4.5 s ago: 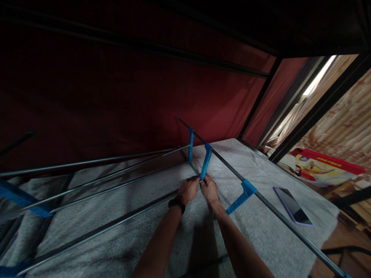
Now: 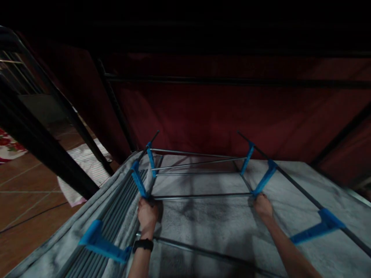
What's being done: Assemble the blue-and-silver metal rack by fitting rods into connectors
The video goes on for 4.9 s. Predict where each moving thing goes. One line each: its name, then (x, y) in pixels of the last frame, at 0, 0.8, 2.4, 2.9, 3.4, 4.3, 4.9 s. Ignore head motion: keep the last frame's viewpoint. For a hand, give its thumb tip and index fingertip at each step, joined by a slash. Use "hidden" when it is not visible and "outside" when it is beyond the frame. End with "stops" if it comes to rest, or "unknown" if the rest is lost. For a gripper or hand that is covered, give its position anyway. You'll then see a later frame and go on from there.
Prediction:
silver metal rod: (197, 154) (197, 154) (191, 148) stops
rack side frame with blue connectors: (301, 220) (304, 224) (296, 216) (296, 215) stops
rack side frame with blue connectors: (122, 212) (127, 206) (136, 181) stops
left hand: (151, 205)/(145, 197) (162, 194)/(157, 185) (213, 149)/(215, 152) (212, 149)/(216, 149) (213, 149)/(218, 148) stops
right hand: (257, 200)/(256, 199) (247, 194)/(245, 183) (255, 145)/(252, 145) (252, 147)/(250, 147) (252, 146)/(253, 149) (251, 147)/(249, 146) (250, 146)/(250, 148)

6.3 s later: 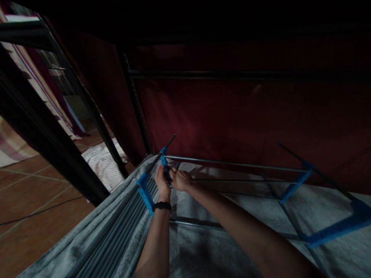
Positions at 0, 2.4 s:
silver metal rod: (223, 180) (226, 172)
left hand: (164, 167)/(165, 168) (160, 152)/(170, 160)
right hand: (172, 179)/(170, 175) (183, 159)/(181, 152)

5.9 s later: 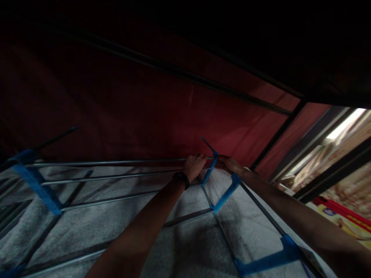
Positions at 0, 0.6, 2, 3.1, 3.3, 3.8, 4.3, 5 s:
silver metal rod: (133, 162) hidden (143, 166) (144, 173) stops
rack side frame with blue connectors: (258, 243) (257, 245) (244, 228) (244, 228) (244, 228) (244, 228) (244, 228) (245, 224)
right hand: (217, 158)/(213, 158) (215, 158)/(212, 159) (183, 173)/(181, 163) outside outside outside outside unknown

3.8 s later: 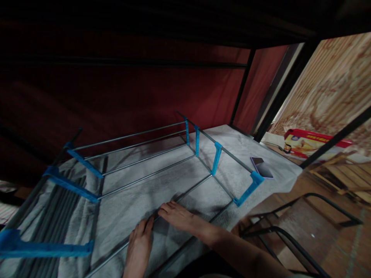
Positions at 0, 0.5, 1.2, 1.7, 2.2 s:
silver metal rod: (161, 214) (162, 212) (160, 206) (162, 204) (164, 205)
left hand: (143, 233)/(153, 220) (146, 228)/(156, 217) (157, 214)/(163, 205) (158, 212)/(164, 202) (160, 215)/(166, 203)

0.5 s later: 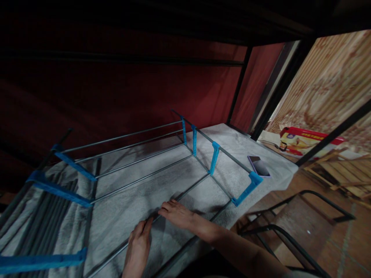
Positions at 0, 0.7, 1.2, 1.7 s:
silver metal rod: (159, 215) (157, 209) (159, 206) (161, 207)
left hand: (143, 232)/(153, 219) (154, 217)/(160, 207) (154, 215)/(161, 204) (157, 218)/(163, 205)

